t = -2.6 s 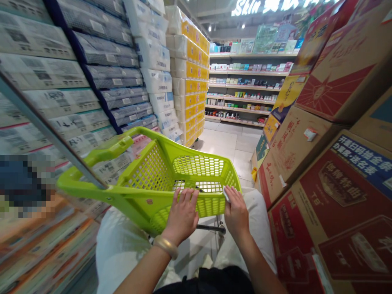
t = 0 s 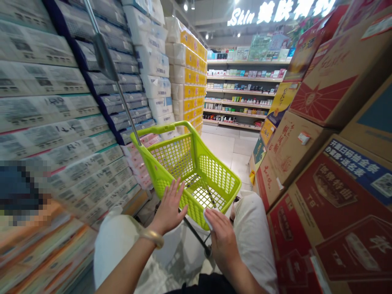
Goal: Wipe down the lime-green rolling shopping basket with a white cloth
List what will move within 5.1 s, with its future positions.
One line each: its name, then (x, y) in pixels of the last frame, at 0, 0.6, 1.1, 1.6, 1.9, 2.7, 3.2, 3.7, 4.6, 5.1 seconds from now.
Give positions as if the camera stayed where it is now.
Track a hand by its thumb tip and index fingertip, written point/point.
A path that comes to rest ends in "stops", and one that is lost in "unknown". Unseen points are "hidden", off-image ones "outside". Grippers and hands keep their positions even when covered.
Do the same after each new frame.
lime-green rolling shopping basket: (191, 173) (196, 174) (199, 174) (198, 174) (199, 173) (199, 172) (200, 173) (198, 174) stops
white cloth: (208, 219) (221, 211) (224, 207) (220, 209) (205, 215) (211, 208) (213, 204) (203, 210) (196, 221) (205, 215)
left hand: (184, 203)/(185, 181) (195, 222)/(198, 203) (194, 219)/(196, 202) (195, 220)/(197, 202) (196, 219)/(199, 200) (197, 217)/(202, 198) (197, 217)/(201, 198) (192, 219)/(196, 199) (194, 222)/(198, 202) (194, 223)/(197, 202)
right hand: (216, 227)/(203, 212) (226, 220)/(214, 206) (227, 217)/(217, 203) (224, 218)/(214, 204) (214, 223)/(201, 211) (220, 216)/(209, 203) (219, 214)/(208, 202) (212, 218)/(201, 206) (209, 226)/(195, 216) (214, 224)/(201, 212)

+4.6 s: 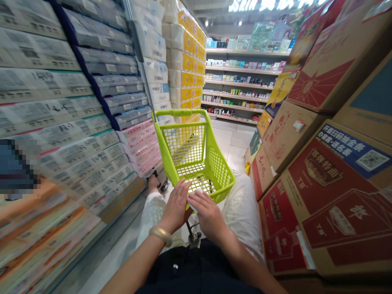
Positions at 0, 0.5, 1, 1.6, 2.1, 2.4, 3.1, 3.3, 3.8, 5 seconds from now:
white cloth: (192, 201) (201, 196) (212, 191) (214, 189) (202, 196) (219, 189) (194, 201) (218, 189) (215, 191) (218, 195)
left hand: (190, 203)/(194, 184) (190, 204)/(193, 184) (189, 204)/(194, 184) (189, 204)/(193, 184) (189, 204)/(194, 185) (189, 205)/(193, 185) (190, 204)/(193, 185) (188, 205)/(193, 185) (188, 205)/(193, 185) (181, 204)/(188, 183)
right hand: (205, 206)/(191, 196) (209, 203)/(197, 193) (216, 200)/(205, 188) (219, 199)/(209, 186) (211, 203)/(199, 192) (220, 198)/(211, 185) (206, 207)/(192, 197) (220, 199)/(210, 186) (218, 200)/(208, 188) (224, 198)/(213, 192)

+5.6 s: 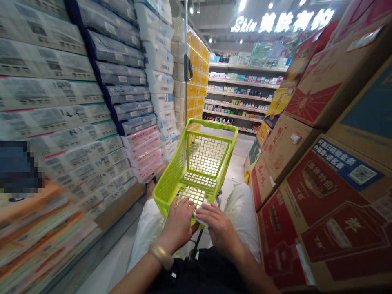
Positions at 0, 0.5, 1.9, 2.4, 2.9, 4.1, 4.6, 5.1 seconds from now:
white cloth: (199, 216) (201, 207) (202, 201) (189, 217) (190, 211) (189, 215) (199, 200) (196, 204)
left hand: (197, 220)/(198, 210) (193, 224)/(189, 216) (195, 224)/(190, 224) (192, 225)/(188, 223) (188, 225)/(181, 226) (186, 222)/(180, 226) stops
right hand: (209, 218)/(196, 214) (210, 212)/(196, 208) (208, 208)/(195, 202) (201, 218)/(186, 213) (199, 214)/(184, 210) (198, 218)/(183, 213) (204, 210)/(190, 203) (202, 213)/(188, 205)

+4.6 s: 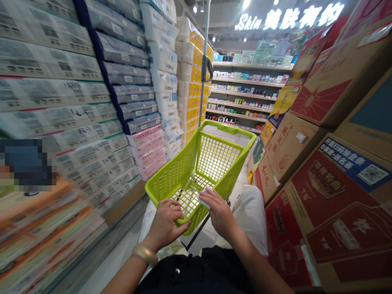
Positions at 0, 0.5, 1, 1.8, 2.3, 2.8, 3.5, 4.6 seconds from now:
white cloth: (203, 198) (200, 202) (189, 211) (191, 204) (200, 191) (201, 194) (211, 187) (207, 191)
left hand: (190, 220)/(182, 225) (190, 220)/(182, 225) (190, 220)/(182, 225) (188, 219)/(181, 223) (185, 218)/(176, 220) (201, 209)/(197, 200) (199, 208)/(196, 206) (194, 211)/(191, 210)
right hand: (208, 209)/(194, 201) (206, 211)/(192, 203) (202, 213)/(187, 211) (202, 209)/(187, 206) (207, 200)/(193, 195) (210, 198)/(196, 191) (216, 195)/(203, 186) (212, 200)/(200, 190)

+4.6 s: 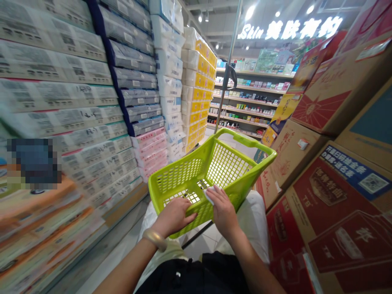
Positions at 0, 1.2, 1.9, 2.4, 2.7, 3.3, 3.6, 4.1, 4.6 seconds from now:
white cloth: (208, 194) (202, 199) (192, 204) (201, 198) (194, 203) (207, 194) (200, 198) (218, 185) (224, 182)
left hand: (196, 214)/(192, 213) (194, 215)/(191, 213) (194, 215)/(191, 210) (194, 215)/(191, 213) (194, 215)/(191, 211) (194, 214)/(190, 213) (191, 212)/(188, 211) (184, 205)/(180, 205) (200, 204)/(201, 190)
right hand: (214, 204)/(201, 193) (208, 207)/(194, 197) (205, 209)/(191, 200) (209, 206)/(195, 197) (207, 208)/(192, 198) (211, 204)/(198, 194) (209, 206)/(195, 197) (222, 195)/(211, 184) (228, 190)/(217, 179)

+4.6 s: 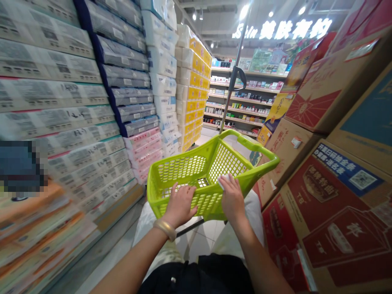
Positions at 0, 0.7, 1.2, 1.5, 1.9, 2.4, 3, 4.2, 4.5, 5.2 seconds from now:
white cloth: (221, 181) (204, 184) (204, 184) (223, 178) (223, 178) (221, 180) (233, 177) (224, 183) (242, 176) (234, 176)
left hand: (197, 204)/(197, 190) (193, 202)/(196, 189) (191, 198)/(193, 187) (191, 198)/(193, 187) (191, 199)/(193, 186) (191, 199)/(193, 187) (191, 199)/(193, 188) (185, 194)/(188, 182) (205, 199)/(208, 179) (217, 203)/(222, 179)
right hand: (224, 190)/(214, 179) (214, 191)/(203, 182) (212, 190)/(200, 182) (226, 186)/(216, 175) (225, 186)/(215, 176) (224, 187)/(214, 177) (234, 185)/(224, 174) (232, 191)/(222, 180) (246, 186)/(236, 174) (243, 183)/(233, 174)

